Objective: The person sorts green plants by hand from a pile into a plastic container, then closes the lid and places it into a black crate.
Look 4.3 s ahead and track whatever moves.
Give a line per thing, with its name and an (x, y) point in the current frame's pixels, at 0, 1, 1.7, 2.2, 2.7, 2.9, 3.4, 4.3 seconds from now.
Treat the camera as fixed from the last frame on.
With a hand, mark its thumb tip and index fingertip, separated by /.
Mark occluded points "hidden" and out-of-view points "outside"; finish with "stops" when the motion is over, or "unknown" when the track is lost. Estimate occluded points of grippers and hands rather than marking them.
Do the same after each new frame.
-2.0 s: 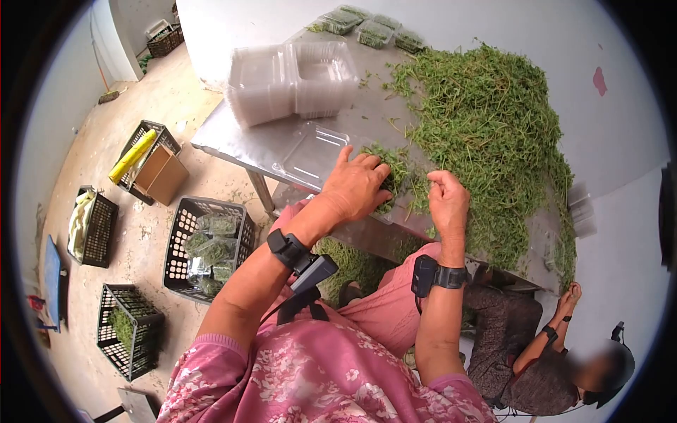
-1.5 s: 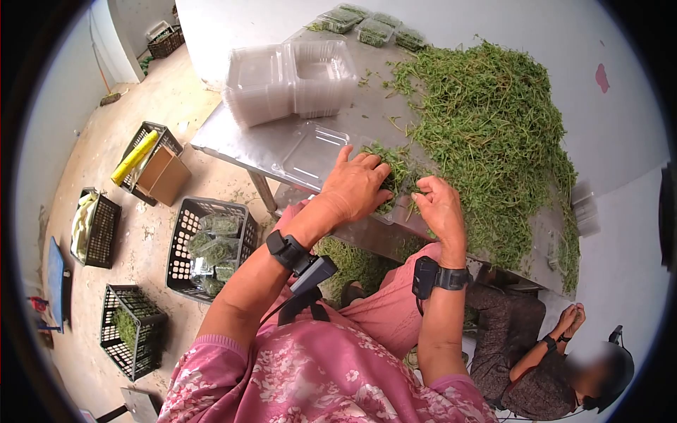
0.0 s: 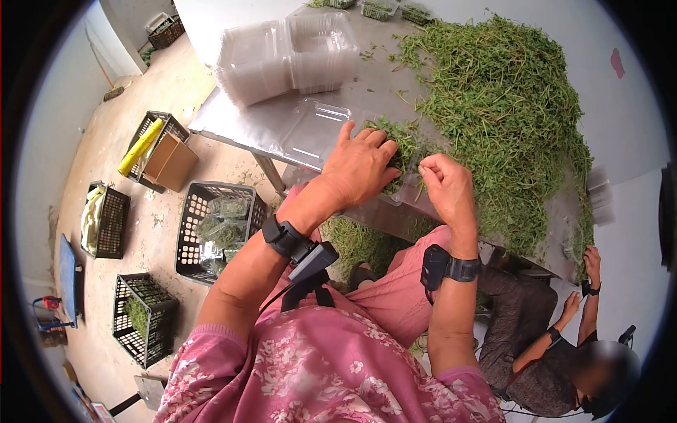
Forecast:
clear plastic clamshell container: (367, 148) (371, 148) (369, 147) (372, 150) (372, 150) (372, 150) (383, 137) (372, 139)
left hand: (393, 173)/(389, 147) (395, 172)/(390, 145) (393, 171)/(391, 146) (365, 138)/(362, 121) (347, 193)/(344, 194) (351, 199)/(346, 204) (372, 174)/(371, 167) (299, 141)/(301, 149)

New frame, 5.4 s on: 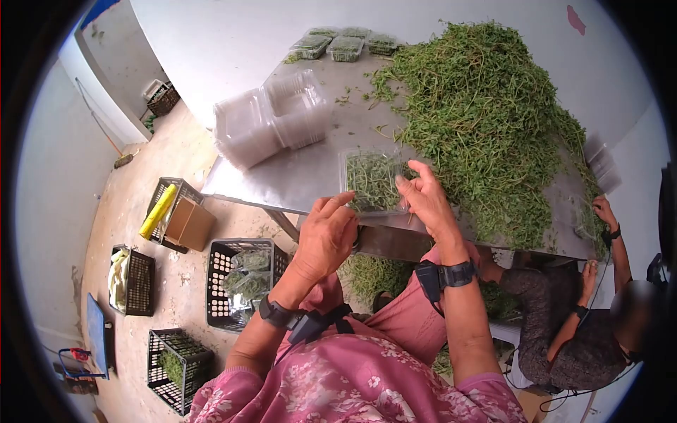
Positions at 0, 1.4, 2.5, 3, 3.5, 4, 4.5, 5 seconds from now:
clear plastic clamshell container: (373, 183) (366, 190) (298, 298) (296, 289) (294, 290) (295, 295) (297, 296) (300, 299)
left hand: (351, 221)/(351, 212) (324, 178)/(324, 176) (278, 302)/(280, 306) (273, 270)/(278, 277) (284, 263)/(285, 271) (284, 268)/(284, 273) (284, 268)/(285, 274) (285, 271)/(284, 279)
right hand: (397, 178)/(408, 165) (396, 184)/(398, 170) (315, 276)/(313, 264) (316, 278)/(314, 269) stops

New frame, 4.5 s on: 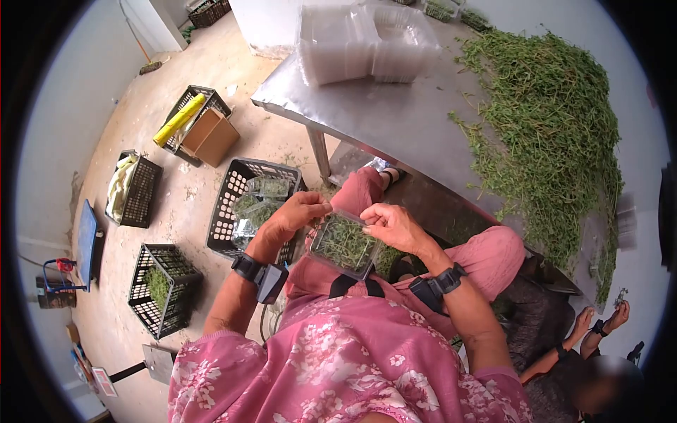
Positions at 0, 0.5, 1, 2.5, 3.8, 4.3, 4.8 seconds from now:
clear plastic clamshell container: (345, 243) (347, 246) (342, 245) (350, 243) (273, 244) (269, 261) (272, 268)
left hand: (330, 206)/(328, 213) (330, 210)/(326, 219) (320, 212)/(317, 220) (325, 210)/(325, 220) (261, 242)/(266, 243) (256, 261)/(258, 263) (258, 266)/(262, 268)
right hand: (367, 230)/(365, 221) (366, 230)/(365, 222) (368, 221)/(370, 226) (376, 216)/(380, 222) stops

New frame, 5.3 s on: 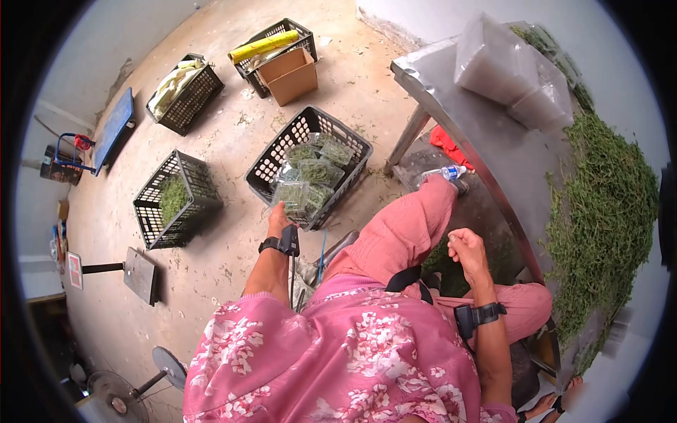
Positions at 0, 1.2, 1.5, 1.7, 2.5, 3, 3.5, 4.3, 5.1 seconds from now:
left hand: (284, 201)/(286, 207) (437, 157)/(436, 161) (488, 166)/(486, 165) (508, 176)/(510, 173) (521, 166)/(522, 164) (521, 166)/(521, 165) (520, 166)/(521, 165) (521, 166)/(520, 165) (516, 146)/(516, 142)
right hand: (450, 236)/(448, 236) (447, 240)/(445, 239) (446, 242)/(446, 238) (447, 241)/(447, 237) (539, 219)/(544, 214) (537, 216)/(541, 211) (535, 213)/(539, 211) (537, 216)/(540, 215) (539, 223)/(538, 221)

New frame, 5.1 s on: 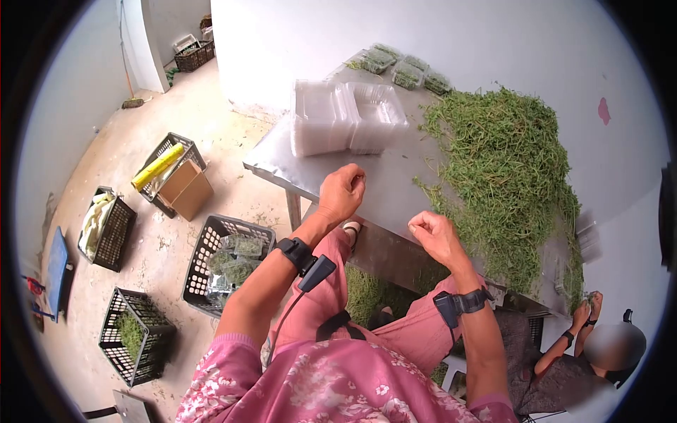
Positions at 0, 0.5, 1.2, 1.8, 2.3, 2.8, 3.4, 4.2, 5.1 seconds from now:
clear plastic clamshell container: hidden (335, 99) (336, 99) (329, 92) (334, 84) (360, 86) (452, 80) (396, 155) (372, 166)
left hand: (361, 180)/(360, 176) (343, 175)/(343, 170) (344, 176)/(342, 172) (344, 177)/(340, 175) (344, 163)/(349, 148) (341, 152)/(356, 122) (342, 153)/(357, 124) (390, 195)/(376, 174) (365, 184)/(365, 182)
right hand: (413, 227)/(413, 226) (340, 128)/(343, 123) (305, 127)/(310, 125) (313, 105)/(319, 105) (347, 99)/(345, 94) (385, 96)/(383, 93) (486, 94)/(485, 88) (368, 184)/(374, 176) (435, 196)/(434, 190)

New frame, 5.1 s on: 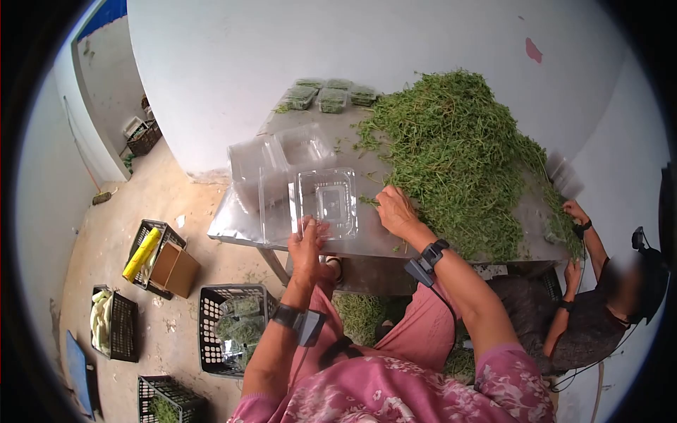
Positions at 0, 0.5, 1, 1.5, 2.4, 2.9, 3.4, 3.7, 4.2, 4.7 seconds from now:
clear plastic clamshell container: (312, 203) (327, 203) (334, 201) (346, 202) (353, 204) (353, 208) stops
green plant sprig: (368, 201) (378, 199) (379, 185) (350, 216) (350, 216) (350, 216) (350, 216) hidden hidden hidden
green plant sprig: hidden hidden hidden hidden hidden (392, 216) (383, 200) (353, 226) stops
left hand: (312, 220)/(314, 218) (323, 218)/(321, 217) (323, 210)/(325, 219) (333, 214)/(331, 223) (329, 211)/(326, 209) (330, 213)/(326, 211) (333, 215)/(327, 213) stops
right hand: (383, 206)/(380, 201) (391, 200)/(391, 198) (380, 183)/(380, 181) (404, 207)/(405, 207) (413, 219)/(415, 218) (396, 221)/(400, 221) (386, 194)/(387, 196) (407, 208)/(409, 208) (412, 239)/(410, 236) (432, 209)/(432, 206)

